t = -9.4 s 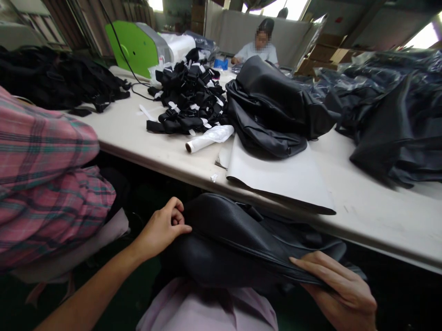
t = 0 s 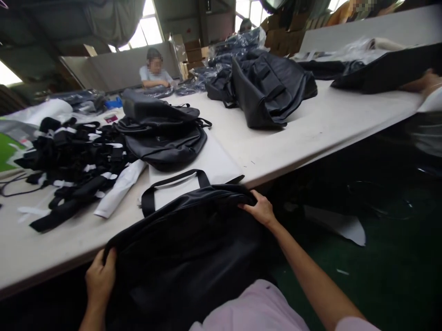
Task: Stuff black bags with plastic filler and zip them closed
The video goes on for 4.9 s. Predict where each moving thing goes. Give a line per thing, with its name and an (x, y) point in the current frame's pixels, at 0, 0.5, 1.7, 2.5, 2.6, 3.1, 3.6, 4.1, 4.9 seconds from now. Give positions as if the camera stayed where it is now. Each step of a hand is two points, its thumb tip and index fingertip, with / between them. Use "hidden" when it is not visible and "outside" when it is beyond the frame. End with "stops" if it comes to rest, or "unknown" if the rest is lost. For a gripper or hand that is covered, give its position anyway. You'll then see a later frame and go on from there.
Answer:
black bag: (183, 253) (191, 254) (203, 242) (194, 252) (190, 254) (180, 256) (186, 259) (218, 256) (211, 255)
left hand: (112, 249)/(112, 248) (133, 285)/(115, 277) (178, 211)/(176, 209) (128, 243)/(129, 248) (113, 257)/(114, 260) (99, 268)/(104, 271) (87, 294)/(85, 269) (82, 309)/(91, 278) (167, 237)/(158, 228)
right hand: (238, 204)/(246, 195) (250, 211)/(251, 200) (246, 214)/(243, 209) (242, 216)/(242, 212) (242, 216)/(241, 212) (227, 212)/(228, 207) (164, 229)/(172, 215) (220, 206)/(222, 197) (198, 203)/(196, 201)

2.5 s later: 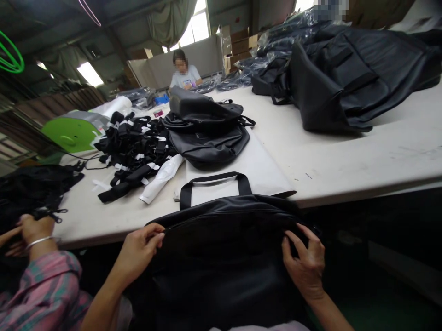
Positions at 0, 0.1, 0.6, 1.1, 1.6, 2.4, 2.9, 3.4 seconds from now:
black bag: (224, 262) (220, 263) (211, 262) (218, 270) (258, 283) (245, 273) (240, 277) (234, 284)
left hand: (165, 234)/(164, 237) (152, 242)/(152, 243) (140, 248)/(143, 249) (131, 271)/(131, 245) (127, 287)/(134, 255) (199, 237)/(191, 226) (196, 267)/(201, 265) (187, 302)/(196, 305)
right hand: (286, 237)/(285, 232) (285, 236)/(284, 232) (270, 229)/(271, 224) (198, 231)/(207, 217) (266, 224)/(268, 213) (236, 211)/(232, 208) (236, 220)/(235, 209) (221, 207)/(226, 205)

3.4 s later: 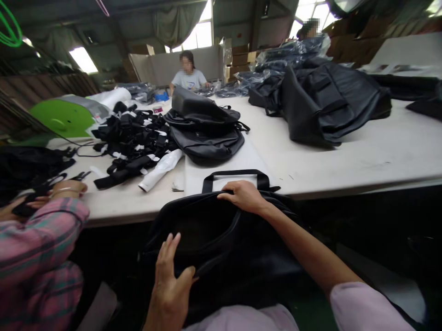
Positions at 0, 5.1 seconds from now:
black bag: (224, 257) (226, 229)

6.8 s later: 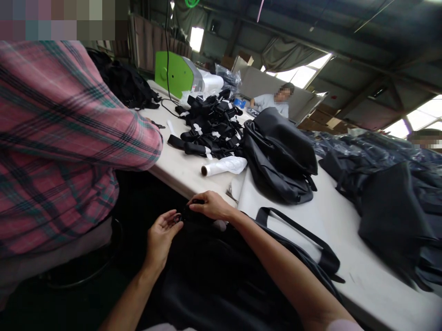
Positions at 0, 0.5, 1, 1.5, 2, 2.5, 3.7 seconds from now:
black bag: (228, 280) (229, 281) (228, 282) (229, 282) (230, 283) (231, 282) (252, 294)
black strap with clip: (186, 211) (185, 212) (186, 217) (186, 219) (187, 218) (186, 218) (229, 241)
left hand: (182, 220)/(175, 210) (181, 221)/(181, 218) (180, 223)/(182, 219) (179, 224)/(182, 221) (180, 224)/(183, 220) (181, 224)/(184, 221) (230, 272)/(225, 251)
right hand: (191, 208)/(188, 206) (187, 208)/(186, 210) (184, 212)/(185, 216) (186, 216)/(182, 217) (187, 214)/(182, 215) (188, 213)/(177, 209) (225, 253)/(224, 256)

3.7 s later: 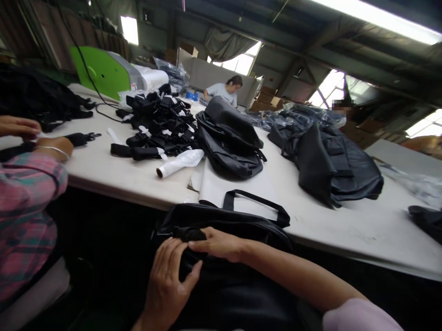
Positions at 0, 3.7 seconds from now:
black bag: (224, 271) (238, 267)
left hand: (194, 263)/(186, 246) (213, 229)/(202, 223)
right hand: (187, 248)/(189, 251) (224, 259)/(205, 243)

